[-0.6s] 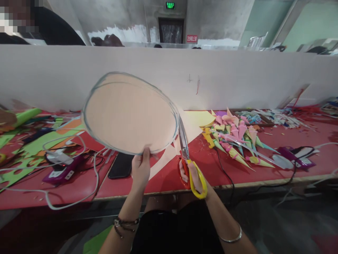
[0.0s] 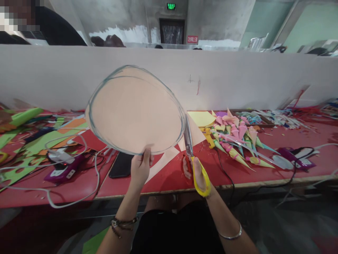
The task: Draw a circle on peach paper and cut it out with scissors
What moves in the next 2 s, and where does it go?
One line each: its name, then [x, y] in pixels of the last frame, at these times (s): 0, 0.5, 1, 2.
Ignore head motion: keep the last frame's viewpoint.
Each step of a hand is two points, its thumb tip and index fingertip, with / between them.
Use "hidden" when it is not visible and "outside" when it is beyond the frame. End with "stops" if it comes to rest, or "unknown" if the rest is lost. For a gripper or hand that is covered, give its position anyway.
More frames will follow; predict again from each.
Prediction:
left hand: [150, 148]/[155, 148] [144, 148]/[147, 147] [142, 148]/[141, 154] [136, 147]/[135, 151]

